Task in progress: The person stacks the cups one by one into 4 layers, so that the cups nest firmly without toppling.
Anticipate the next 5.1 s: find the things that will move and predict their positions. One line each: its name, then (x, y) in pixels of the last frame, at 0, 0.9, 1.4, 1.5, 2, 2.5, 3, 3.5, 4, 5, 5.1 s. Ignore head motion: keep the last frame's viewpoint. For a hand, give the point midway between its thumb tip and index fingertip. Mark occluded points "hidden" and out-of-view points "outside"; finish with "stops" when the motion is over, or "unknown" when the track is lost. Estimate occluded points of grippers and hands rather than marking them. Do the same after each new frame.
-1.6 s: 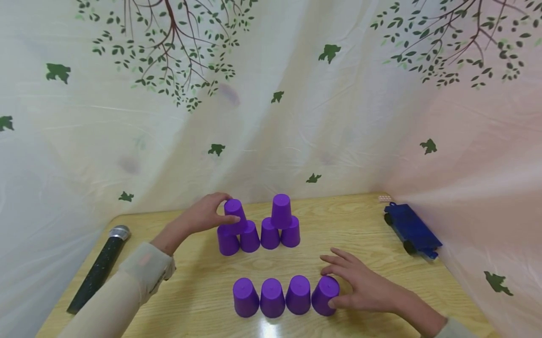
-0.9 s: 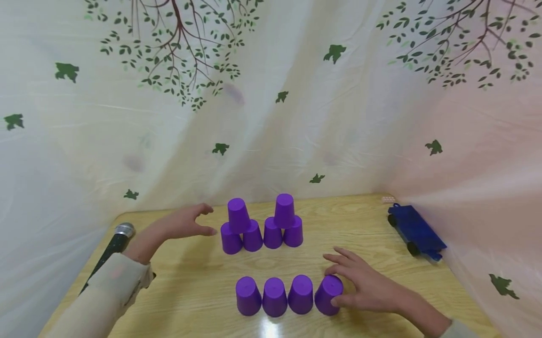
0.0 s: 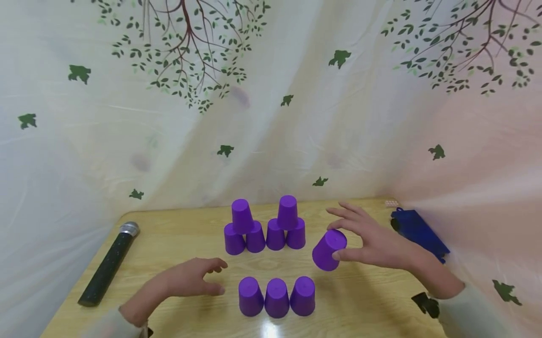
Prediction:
purple plastic cup: (329, 250) (277, 224) (263, 211) stops
left hand: (226, 279) (250, 291) stops
right hand: (331, 244) (279, 217) (263, 205) (262, 204) (261, 204) (263, 205) (262, 205) (262, 205) (262, 205) (269, 201) (271, 203)

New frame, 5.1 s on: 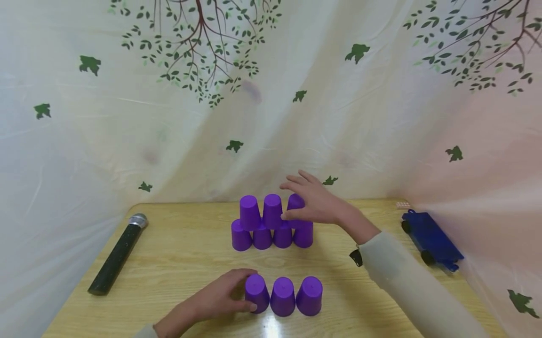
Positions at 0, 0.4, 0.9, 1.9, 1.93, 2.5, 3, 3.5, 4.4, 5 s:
purple plastic cup: (257, 293) (257, 293) (251, 284) (244, 264) (244, 264) (245, 247) (246, 223) (248, 197) (261, 182) (263, 187)
left hand: (260, 291) (261, 291) (253, 276) (247, 256) (247, 255) (248, 238) (250, 216) (252, 190) (265, 177) (269, 183)
right hand: (282, 202) (300, 224) (315, 272) (312, 292) stops

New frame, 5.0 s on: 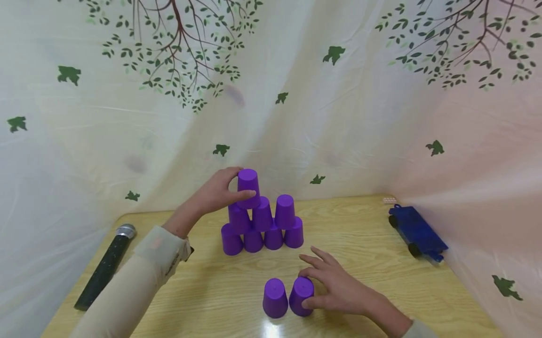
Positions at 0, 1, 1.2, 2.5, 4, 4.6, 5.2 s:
purple plastic cup: (302, 296) (302, 296) (302, 296) (302, 296) (299, 222) (285, 198) (274, 188)
right hand: (301, 292) (300, 292) (300, 292) (301, 292) (300, 217) (287, 191) (275, 182)

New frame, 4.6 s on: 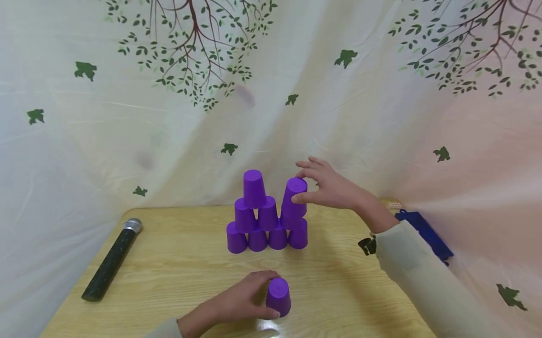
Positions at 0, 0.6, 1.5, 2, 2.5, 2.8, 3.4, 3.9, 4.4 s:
purple plastic cup: (294, 198) (283, 188) stops
right hand: (295, 192) (284, 182) (279, 180) stops

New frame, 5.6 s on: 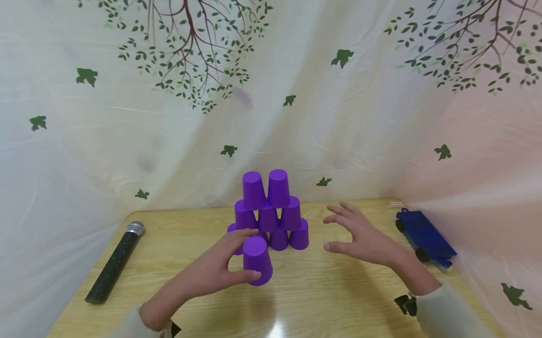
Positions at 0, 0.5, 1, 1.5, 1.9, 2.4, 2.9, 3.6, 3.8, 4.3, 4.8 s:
purple plastic cup: (257, 260) (236, 217) (230, 181) (239, 161) (248, 156) (254, 154) (260, 155) (264, 156) stops
left hand: (261, 252) (239, 211) (236, 176) (244, 158) (253, 152) (259, 149) (264, 151) (269, 153) unknown
right hand: (325, 235) (324, 253) (321, 264) (319, 269) (318, 274) (319, 278) (331, 270) (341, 273) stops

